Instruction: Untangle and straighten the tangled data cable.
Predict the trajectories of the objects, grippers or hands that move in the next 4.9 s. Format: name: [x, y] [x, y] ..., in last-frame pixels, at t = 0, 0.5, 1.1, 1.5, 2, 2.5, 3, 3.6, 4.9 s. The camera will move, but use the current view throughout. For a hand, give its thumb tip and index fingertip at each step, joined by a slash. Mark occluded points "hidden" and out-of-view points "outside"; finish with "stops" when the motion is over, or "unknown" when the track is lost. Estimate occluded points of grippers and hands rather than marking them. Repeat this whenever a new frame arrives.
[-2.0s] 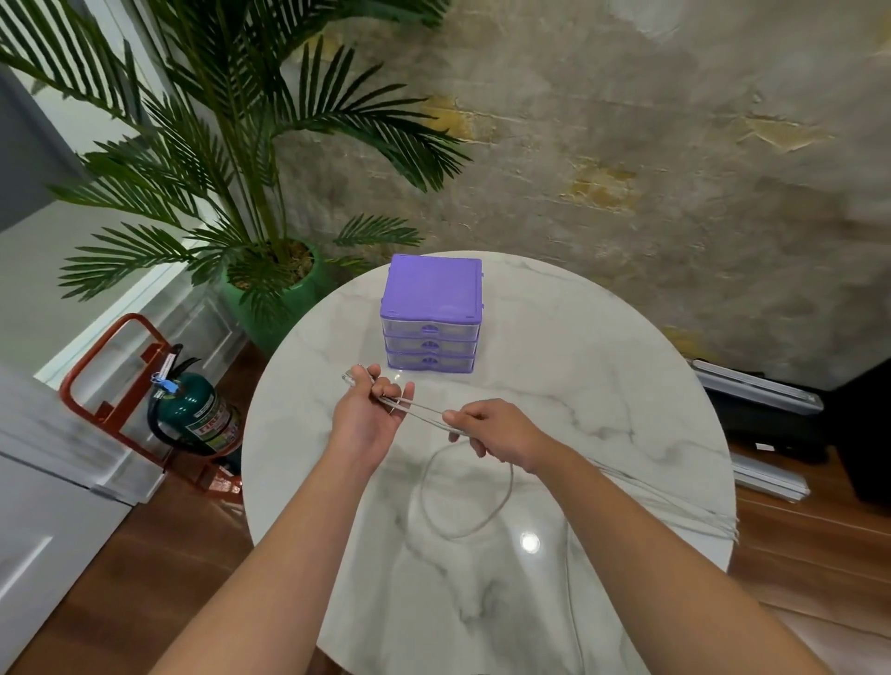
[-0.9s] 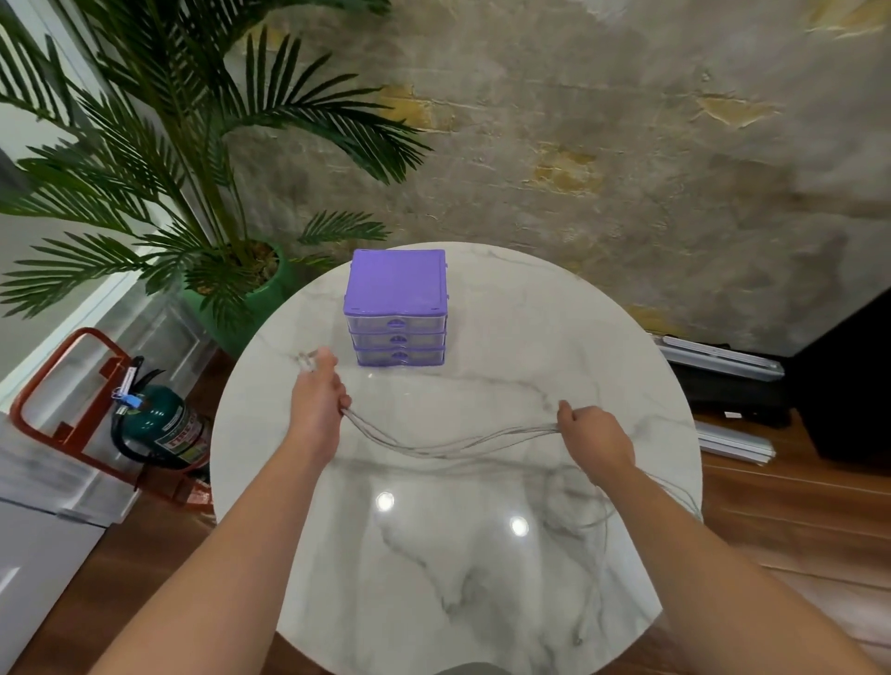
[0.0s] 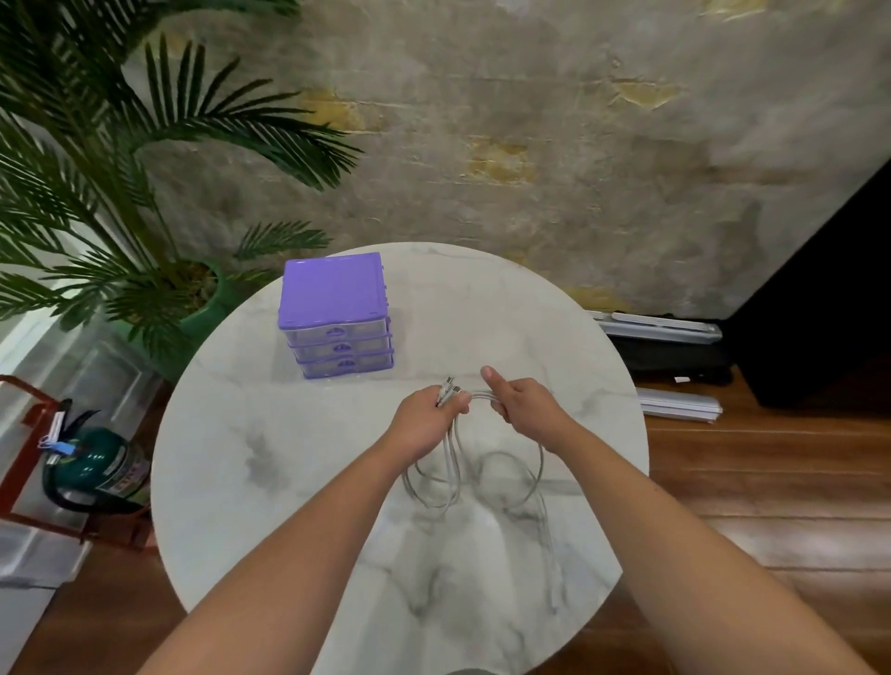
bunch of white data cables: [462, 438] [459, 402] [453, 412] [460, 413] [448, 400] [442, 441] [460, 434] [437, 433] [369, 402]
left hand: [465, 390]/[465, 411] [420, 380]/[428, 394] [408, 394]/[412, 406] [419, 396]/[428, 410] [417, 395]/[426, 410] [432, 388]/[438, 407] [263, 378]/[286, 389] [207, 387]/[247, 393] [359, 361]/[379, 377]
right hand: [482, 367]/[507, 412] [564, 396]/[588, 441] [620, 407]/[627, 455] [641, 422]/[627, 425] [580, 416]/[579, 383] [453, 385]/[453, 387] [556, 371]/[563, 412] [520, 405]/[525, 422] [379, 385]/[409, 407]

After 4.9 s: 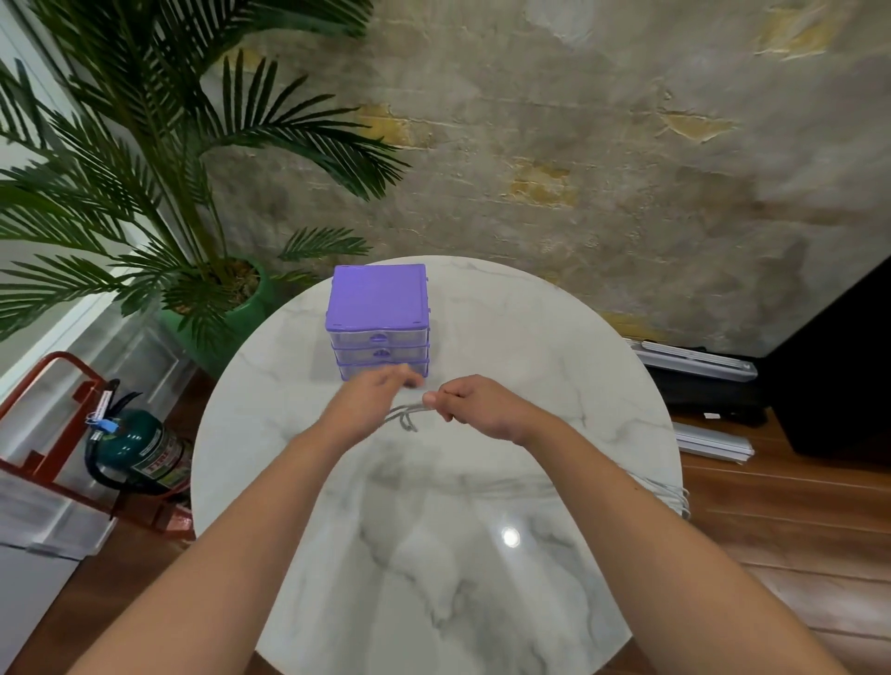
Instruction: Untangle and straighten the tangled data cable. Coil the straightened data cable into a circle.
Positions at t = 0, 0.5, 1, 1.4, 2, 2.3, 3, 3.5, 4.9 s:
bunch of white data cables: [412, 409] [471, 426] [491, 441] [510, 436] [549, 454] [534, 454] [485, 428] [462, 407] [424, 382]
left hand: [405, 369]/[422, 385] [409, 401]/[393, 431] [379, 416]/[364, 432] [397, 433]/[386, 453] [391, 410]/[373, 431] [391, 406]/[376, 430] [372, 409]/[358, 430] [358, 362]/[358, 391] [407, 349]/[414, 380]
right hand: [425, 394]/[451, 418] [499, 404]/[522, 449] [566, 426]/[586, 469] [602, 409]/[610, 435] [440, 440]/[436, 407] [409, 418]/[436, 439] [555, 410]/[568, 452] [509, 430]/[507, 442] [419, 397]/[448, 425]

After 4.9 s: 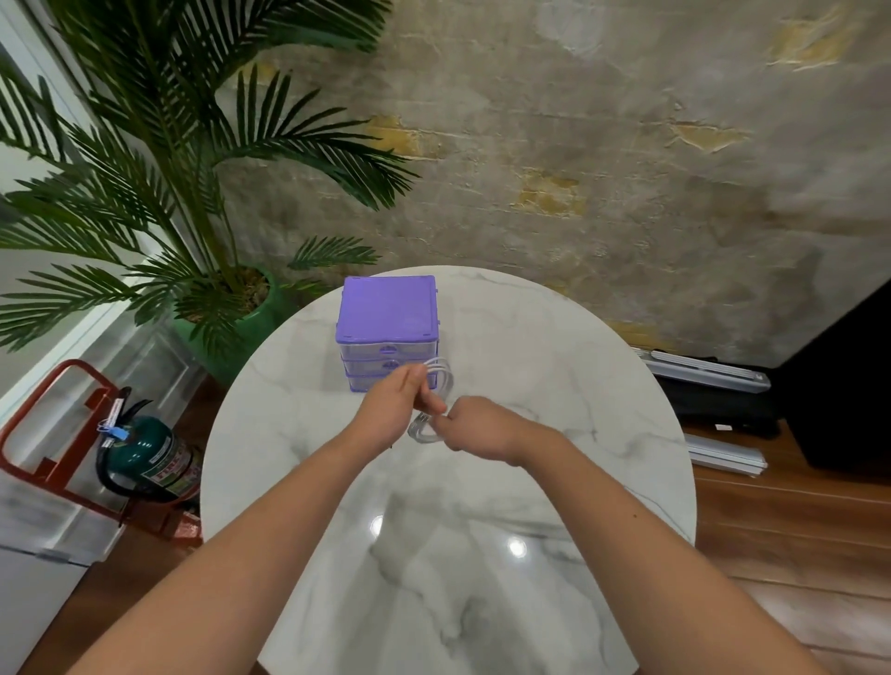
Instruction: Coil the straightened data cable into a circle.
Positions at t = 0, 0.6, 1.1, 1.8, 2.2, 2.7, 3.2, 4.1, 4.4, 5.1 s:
bunch of white data cables: [434, 397] [459, 423] [446, 411] [443, 428] [442, 430] [446, 434] [455, 426] [452, 425] [450, 409] [460, 397]
left hand: [417, 363]/[424, 395] [456, 371]/[456, 404] [427, 374]/[430, 392] [434, 381]/[440, 413] [435, 383]/[429, 411] [432, 383]/[429, 412] [426, 399]/[416, 415] [422, 414]/[410, 421] [435, 386]/[432, 391] [454, 382]/[440, 371]
right hand: [429, 412]/[458, 441] [467, 336]/[480, 358] [455, 367]/[456, 398] [459, 387]/[482, 398] [446, 392]/[474, 401] [444, 387]/[464, 417] [448, 382]/[471, 415] [454, 378]/[479, 409] [462, 364]/[478, 404] [475, 350]/[486, 385]

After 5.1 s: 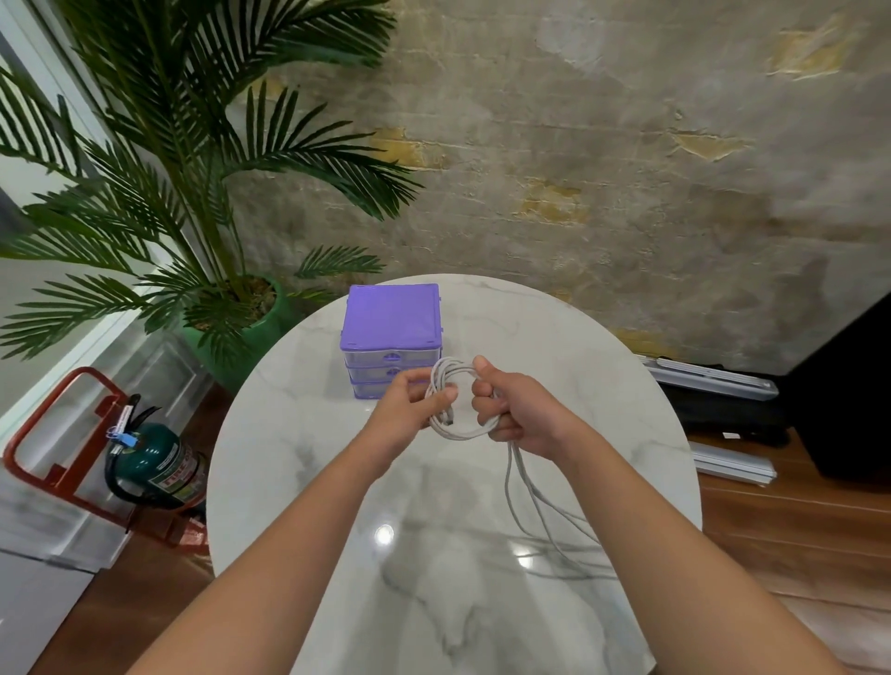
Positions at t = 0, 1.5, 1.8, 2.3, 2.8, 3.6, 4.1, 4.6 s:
bunch of white data cables: [462, 404] [466, 407] [460, 414] [450, 424] [449, 413] [447, 418] [452, 427] [452, 430]
left hand: [457, 389]/[443, 378] [438, 405]/[445, 398] [431, 415]/[442, 418] [431, 384]/[442, 416] [429, 375]/[436, 412] [445, 367]/[445, 399] [448, 385]/[453, 403] [465, 386]/[454, 407]
right hand: [477, 357]/[488, 392] [475, 363]/[488, 404] [467, 366]/[478, 407] [453, 375]/[474, 409] [462, 365]/[474, 404] [461, 359]/[453, 407] [467, 356]/[473, 414] [472, 355]/[466, 410]

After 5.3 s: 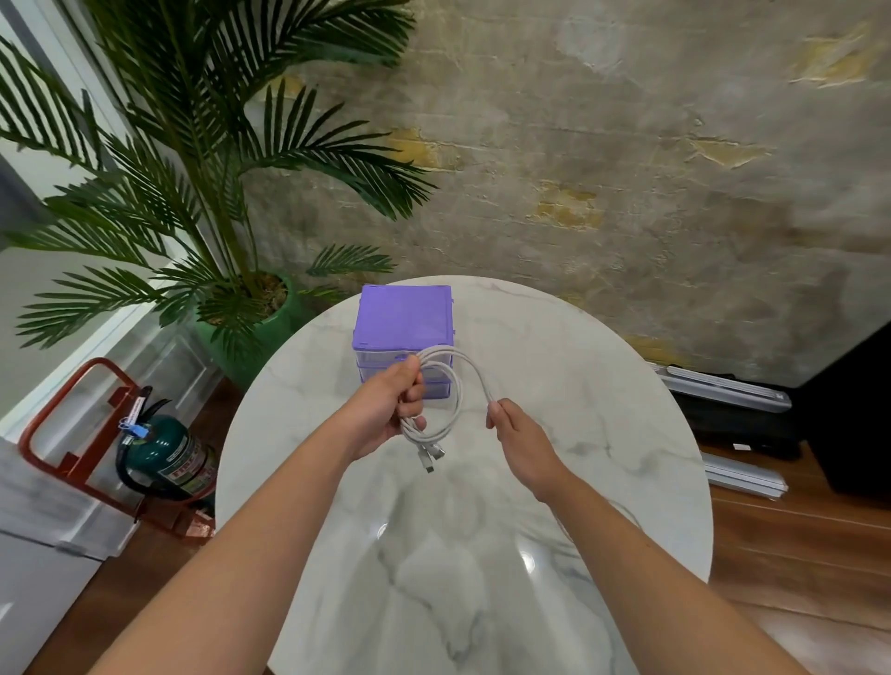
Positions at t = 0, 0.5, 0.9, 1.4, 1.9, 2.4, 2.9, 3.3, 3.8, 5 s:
bunch of white data cables: [437, 395] [452, 406] [446, 402] [449, 407] [448, 400] [448, 395] [440, 388] [445, 394] [434, 403] [404, 383]
left hand: [417, 356]/[422, 379] [437, 363]/[451, 384] [430, 355]/[450, 371] [430, 357]/[457, 392] [440, 350]/[439, 376] [422, 349]/[435, 380] [423, 356]/[418, 369] [412, 357]/[407, 374] [391, 371]/[375, 386] [357, 348]/[357, 377]
right hand: [495, 402]/[492, 430] [463, 403]/[466, 431] [481, 387]/[474, 371] [444, 425]/[448, 426] [459, 405]/[449, 410] [455, 393]/[446, 403] [466, 372]/[455, 387] [481, 372]/[488, 387] [509, 417]/[517, 419] [486, 485]/[512, 452]

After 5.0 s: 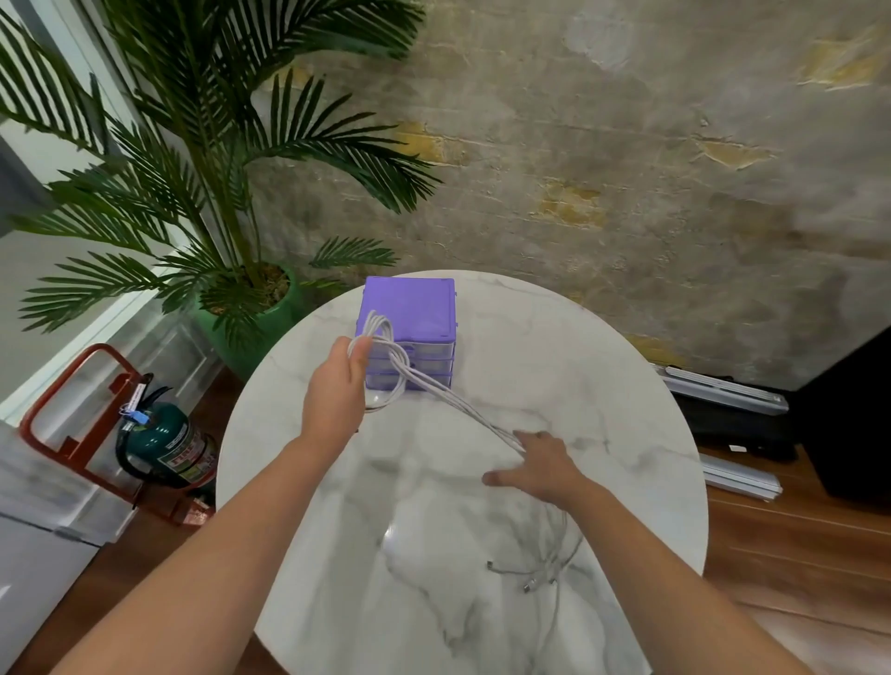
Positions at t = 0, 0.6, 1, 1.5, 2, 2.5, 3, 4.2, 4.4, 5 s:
bunch of white data cables: [406, 373] [412, 371] [409, 372] [422, 397] [428, 403] [429, 408] [430, 426] [475, 395] [457, 391] [462, 390]
left hand: [362, 336]/[361, 365] [392, 340]/[386, 358] [389, 334]/[388, 355] [426, 366]/[422, 383] [411, 360]/[407, 381] [441, 362]/[440, 373] [437, 392]/[452, 395] [466, 338]/[470, 357] [445, 334]/[456, 354] [450, 338]/[471, 364]
right hand: [486, 476]/[512, 444] [429, 392]/[438, 415] [431, 406]/[428, 420] [452, 382]/[449, 379] [454, 386]/[465, 388] [463, 380]/[468, 403] [461, 395]/[468, 417] [466, 391]/[462, 396] [518, 389]/[519, 380] [445, 391]/[465, 417]

